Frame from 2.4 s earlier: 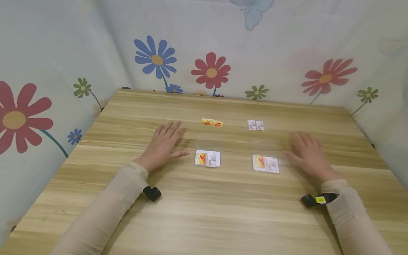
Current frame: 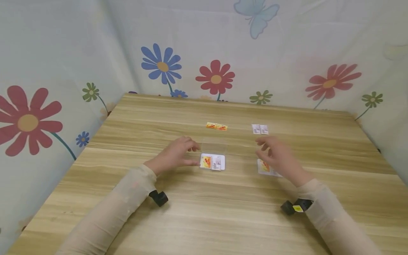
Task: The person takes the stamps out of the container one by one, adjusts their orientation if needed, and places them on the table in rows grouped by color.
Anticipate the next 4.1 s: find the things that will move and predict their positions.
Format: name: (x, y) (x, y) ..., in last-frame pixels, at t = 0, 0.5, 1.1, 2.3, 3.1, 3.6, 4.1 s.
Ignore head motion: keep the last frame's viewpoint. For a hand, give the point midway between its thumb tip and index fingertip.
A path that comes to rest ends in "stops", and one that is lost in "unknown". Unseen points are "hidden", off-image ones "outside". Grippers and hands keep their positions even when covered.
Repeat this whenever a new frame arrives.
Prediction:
right hand: (251, 146) (237, 151) (222, 153) (206, 157) stops

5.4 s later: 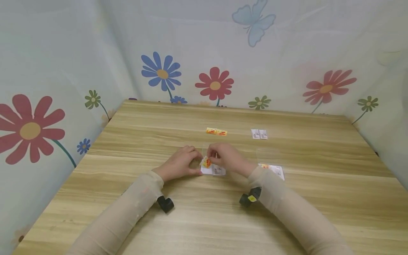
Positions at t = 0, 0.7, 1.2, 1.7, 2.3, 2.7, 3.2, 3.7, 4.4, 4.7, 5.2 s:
yellow and red stamp: (206, 163) (213, 152) (215, 142) (222, 133) (229, 129) (233, 130) (234, 133) stops
right hand: (205, 158) (213, 148) (216, 140) (223, 131) (230, 129) (233, 130) (234, 133) (234, 135) (236, 134) (236, 131) (236, 128)

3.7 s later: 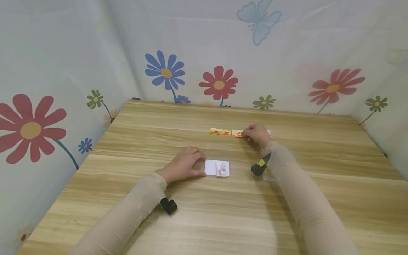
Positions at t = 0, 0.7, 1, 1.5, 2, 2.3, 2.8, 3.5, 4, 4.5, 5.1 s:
right hand: (238, 135) (240, 133) (240, 131) (240, 128) (241, 127) (241, 129) (239, 134) (233, 145) (228, 153) (222, 159) (219, 163)

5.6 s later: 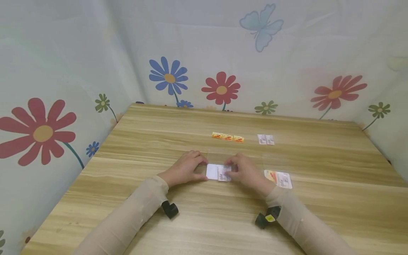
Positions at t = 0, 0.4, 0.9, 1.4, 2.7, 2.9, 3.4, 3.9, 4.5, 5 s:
white printed stamp: (222, 174) (223, 173) (223, 173) (223, 174) (224, 174) (224, 174) (225, 172) (228, 168) (231, 161) (236, 156)
right hand: (220, 169) (220, 170) (220, 170) (220, 169) (222, 166) (222, 166) (224, 164) (227, 160) (231, 153) (235, 149)

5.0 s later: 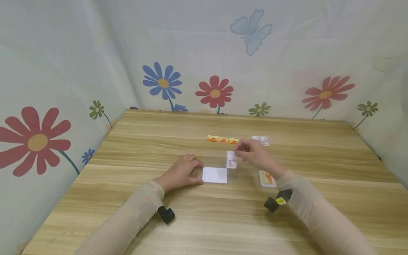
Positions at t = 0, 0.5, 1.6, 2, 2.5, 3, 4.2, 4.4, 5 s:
white printed stamp: (231, 159) (236, 157) (252, 149) (258, 144) (263, 141) (270, 140) stops
right hand: (230, 152) (234, 149) (249, 142) (254, 137) (259, 134) (266, 133) (270, 134) stops

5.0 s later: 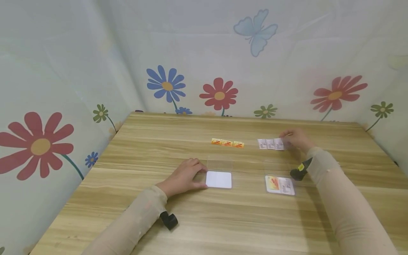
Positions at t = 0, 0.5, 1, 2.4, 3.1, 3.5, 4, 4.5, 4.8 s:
left hand: (204, 178) (204, 178) (205, 178) (227, 165) (242, 167) (249, 170) (256, 174) (260, 176) (262, 179)
right hand: (275, 138) (275, 139) (276, 135) (276, 141) (277, 151) (277, 158) (275, 166) (272, 173) (270, 175)

